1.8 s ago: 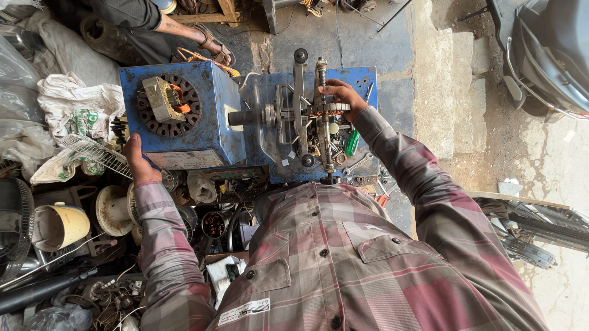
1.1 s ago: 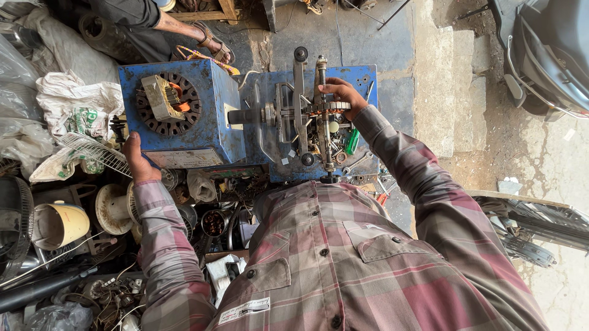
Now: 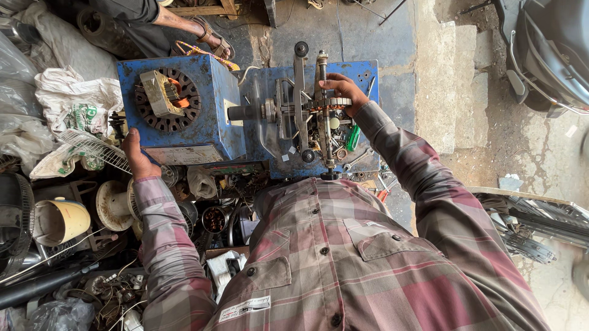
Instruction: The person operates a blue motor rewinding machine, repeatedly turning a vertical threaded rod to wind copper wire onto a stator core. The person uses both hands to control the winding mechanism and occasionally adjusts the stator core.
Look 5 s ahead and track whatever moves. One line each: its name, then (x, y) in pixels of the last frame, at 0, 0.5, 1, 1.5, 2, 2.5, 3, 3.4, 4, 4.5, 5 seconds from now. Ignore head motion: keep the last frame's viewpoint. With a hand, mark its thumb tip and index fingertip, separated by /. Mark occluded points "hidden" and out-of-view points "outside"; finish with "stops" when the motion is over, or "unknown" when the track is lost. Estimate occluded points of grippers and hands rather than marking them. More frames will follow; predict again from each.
threaded clamp rod with spring: (326, 114) (326, 113) (326, 113) (325, 113) (325, 114) (325, 114) (325, 113) (325, 113) (327, 114) (327, 114) (330, 127)
left hand: (131, 128)/(134, 126) (131, 128)/(131, 125) (131, 128)/(132, 124) (130, 127)/(130, 124) (130, 128)/(131, 124) (131, 128)/(131, 124) (131, 128)/(133, 126) (132, 128)/(137, 135) (129, 126)/(135, 129) (328, 107)/(327, 92) (359, 110)/(356, 91)
right hand: (321, 83)/(322, 75) (321, 82)/(321, 75) (320, 82)/(321, 74) (320, 82)/(320, 75) (319, 82)/(320, 75) (319, 82)/(320, 75) (319, 81)/(320, 74) (319, 81)/(320, 74) (341, 69)/(341, 69) (314, 120)/(333, 91) (320, 108)/(338, 87)

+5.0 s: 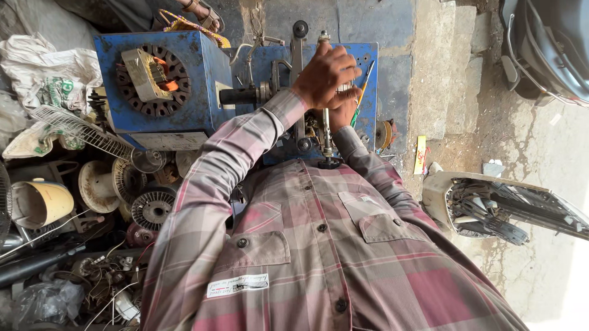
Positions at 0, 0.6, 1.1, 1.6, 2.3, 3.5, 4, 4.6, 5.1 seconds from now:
round stator core with copper windings: (339, 88) (345, 92) (346, 98) (339, 105) (346, 96) (348, 83) (333, 87) (330, 91) (327, 82)
threaded clamp rod with spring: (326, 112) (342, 97) (342, 97) (342, 97) (342, 97) hidden hidden (330, 104) (329, 95)
left hand: (358, 97)/(354, 76) (314, 85)/(311, 83) (342, 118)/(340, 113) (338, 121)/(335, 119) (330, 107)/(325, 114) unknown
right hand: (316, 91)/(335, 70) (346, 101)/(362, 77) (343, 110)/(351, 91) (349, 114)/(350, 94) (338, 124)/(341, 106) (342, 87)/(350, 79) (341, 89)/(332, 82) (330, 94)/(320, 88) (323, 81)/(320, 75)

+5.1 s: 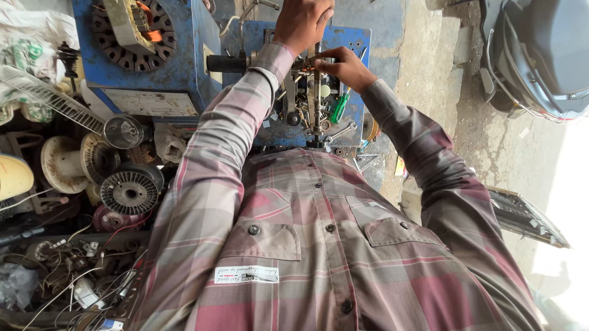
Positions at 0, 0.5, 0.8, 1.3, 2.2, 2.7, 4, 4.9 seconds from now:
right hand: (315, 64)/(312, 59) (312, 54)/(312, 51) (318, 57)/(311, 50) (350, 21)/(336, 35) (312, 41)/(316, 36) (306, 39)/(314, 35) (308, 47)/(308, 43) (308, 46)/(309, 43)

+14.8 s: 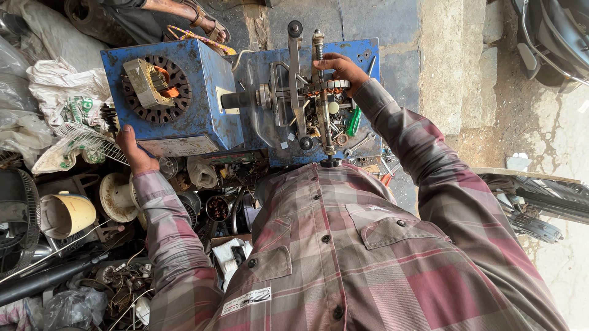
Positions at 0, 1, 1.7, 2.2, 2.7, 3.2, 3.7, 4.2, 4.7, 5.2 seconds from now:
left hand: (125, 124)/(120, 119) (124, 124)/(120, 118) (123, 125)/(119, 119) (124, 124)/(120, 117) (125, 125)/(119, 120) (124, 124)/(117, 121) (123, 123)/(129, 124) (319, 119)/(318, 99) (345, 111)/(356, 98) (315, 83)/(325, 71)
right hand: (315, 64)/(318, 58) (315, 64)/(318, 58) (314, 65)/(319, 57) (314, 64)/(318, 58) (314, 65)/(318, 57) (314, 65)/(318, 58) (315, 65)/(319, 58) (318, 100)/(336, 71) (316, 92)/(320, 67) (345, 104)/(358, 85)

